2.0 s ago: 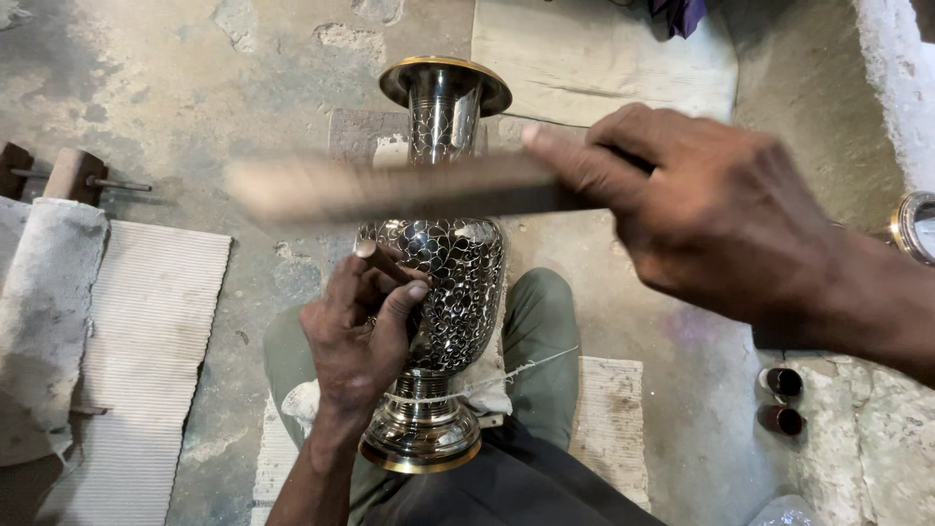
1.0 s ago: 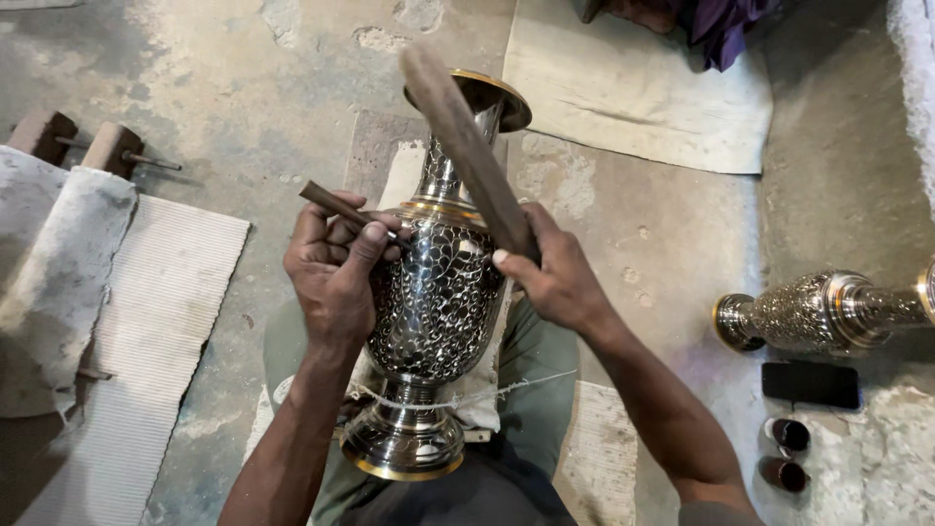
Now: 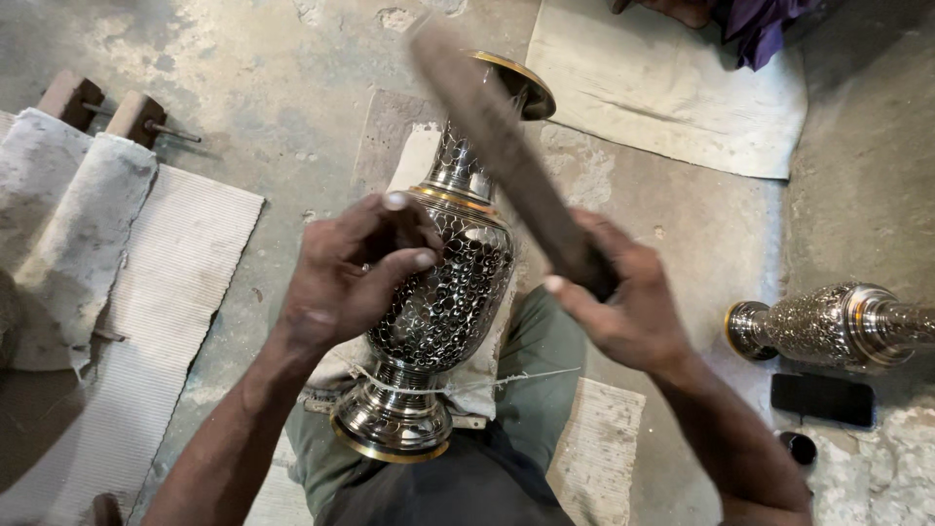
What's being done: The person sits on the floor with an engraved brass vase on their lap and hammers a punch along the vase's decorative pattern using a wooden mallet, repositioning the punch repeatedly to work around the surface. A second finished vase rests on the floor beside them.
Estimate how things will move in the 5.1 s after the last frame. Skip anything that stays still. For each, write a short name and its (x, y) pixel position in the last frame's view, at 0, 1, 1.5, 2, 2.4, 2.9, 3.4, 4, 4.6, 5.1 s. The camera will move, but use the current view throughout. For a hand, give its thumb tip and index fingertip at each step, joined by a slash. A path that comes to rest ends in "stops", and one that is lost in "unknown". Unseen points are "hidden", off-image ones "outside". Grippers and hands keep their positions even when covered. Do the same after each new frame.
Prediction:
wooden mallet stick: (511, 158) (618, 186) (675, 147) (663, 222) (677, 165) (560, 214) (552, 184) (553, 168) (551, 199) (574, 211)
metal engraving punch: (405, 225) (454, 228) (456, 231) (459, 234) (464, 237) (449, 234) (456, 221) (457, 222) (457, 229) (458, 230)
left hand: (426, 252)/(424, 218) (454, 264)/(459, 209) (451, 267)/(462, 210) (449, 266)/(460, 227) (453, 264)/(465, 217) (454, 260)/(456, 221) (459, 258)/(464, 202) (456, 257)/(462, 212) (461, 258)/(467, 205) (462, 258)/(471, 206)
right hand: (550, 285)/(553, 220) (676, 251)/(679, 194) (673, 258)/(680, 194) (671, 259)/(683, 198) (665, 259)/(682, 197) (664, 262)/(656, 202) (657, 243)/(651, 180) (654, 235)/(652, 166) (663, 239)/(643, 181) (687, 254)/(680, 187)

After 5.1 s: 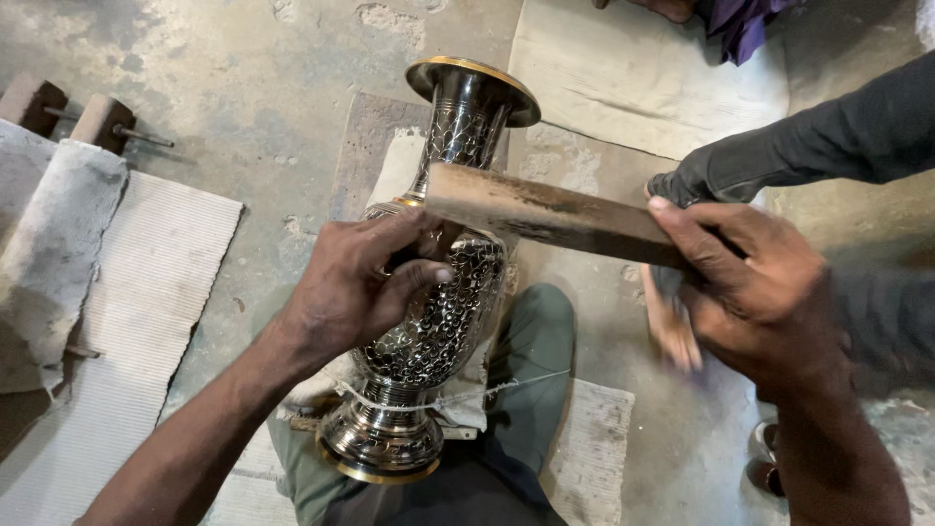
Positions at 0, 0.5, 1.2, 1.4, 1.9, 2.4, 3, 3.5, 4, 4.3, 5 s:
wooden mallet stick: (562, 218) (619, 213) (734, 140) (578, 189) (557, 180) (592, 185) (699, 142) (625, 153) (511, 207) (646, 143) (534, 206)
metal engraving punch: (444, 240) (409, 235) (455, 256) (453, 255) (458, 254) (463, 257) (458, 240) (455, 241) (460, 244) (458, 248) (475, 245)
left hand: (450, 268)/(458, 215) (425, 266)/(428, 225) (446, 291)/(462, 245) (449, 289)/(465, 244) (449, 283)/(465, 247) (452, 285)/(472, 246) (450, 282)/(463, 229) (451, 280)/(465, 232) (458, 274)/(461, 240) (451, 280)/(468, 242) (463, 271)/(480, 243)
right hand: (676, 258)/(668, 194) (699, 264)/(725, 216) (637, 283)/(649, 260) (625, 279)/(641, 240) (615, 274)/(628, 223) (627, 271)/(639, 230) (631, 273)/(645, 228) (625, 256)/(642, 203) (631, 269)/(636, 217) (633, 265)/(660, 242) (628, 260)/(650, 232)

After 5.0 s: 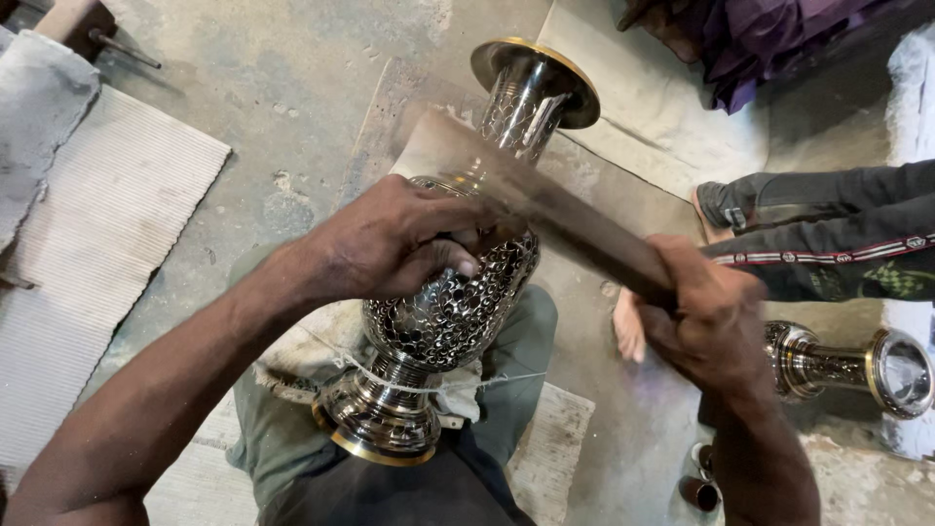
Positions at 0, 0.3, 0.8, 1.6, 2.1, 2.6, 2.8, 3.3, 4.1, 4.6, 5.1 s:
wooden mallet stick: (548, 207) (571, 186) (615, 200) (700, 286) (641, 328) (653, 331) (651, 340) (603, 325) (595, 326) (662, 343) (700, 349)
metal engraving punch: (497, 235) (503, 236) (504, 236) (529, 278) (537, 286) (542, 283) (544, 283) (536, 286) (522, 284) (541, 268) (542, 268)
left hand: (482, 260)/(500, 234) (467, 251)/(504, 234) (474, 252)/(508, 234) (514, 281)/(550, 271) (517, 283)/(556, 273) (518, 280)/(557, 271) (522, 278)/(558, 273) (531, 280)/(553, 273) (504, 283)/(540, 280) (517, 255)/(547, 258) (520, 251)/(537, 251)
right hand: (629, 276)/(655, 253) (624, 275)/(647, 231) (644, 288)/(667, 238) (575, 374)/(602, 359) (586, 368)/(601, 362) (588, 353)/(607, 349) (591, 356)/(612, 352) (595, 359)/(609, 358) (592, 365)/(609, 356) (597, 370)/(612, 369) (589, 362)/(602, 359)

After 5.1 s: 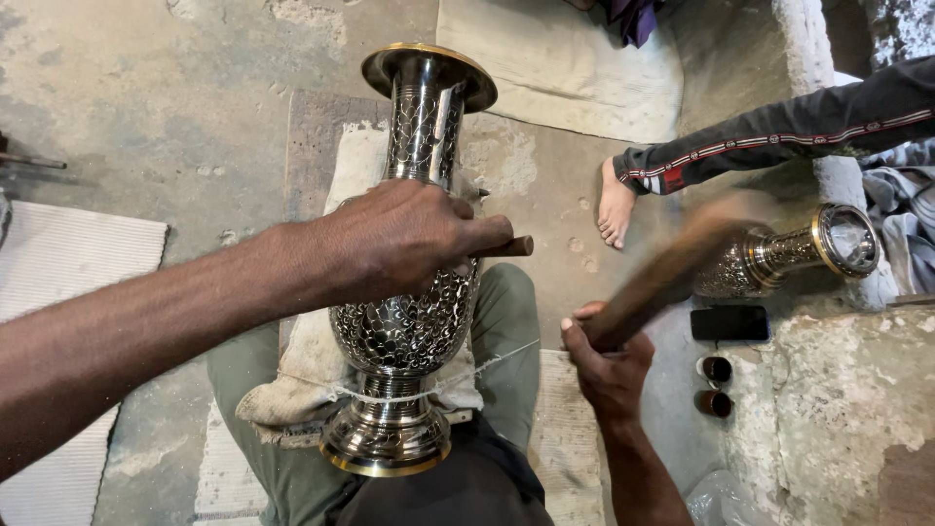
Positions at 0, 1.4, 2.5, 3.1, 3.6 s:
wooden mallet stick: (669, 275) (565, 275) (632, 275) (652, 256) (573, 268)
metal engraving punch: (500, 248) (494, 252) (489, 229) stops
left hand: (474, 239)/(490, 234) (469, 250)/(511, 235) (458, 242)/(489, 215) (466, 238)/(492, 215) (464, 238)/(497, 215)

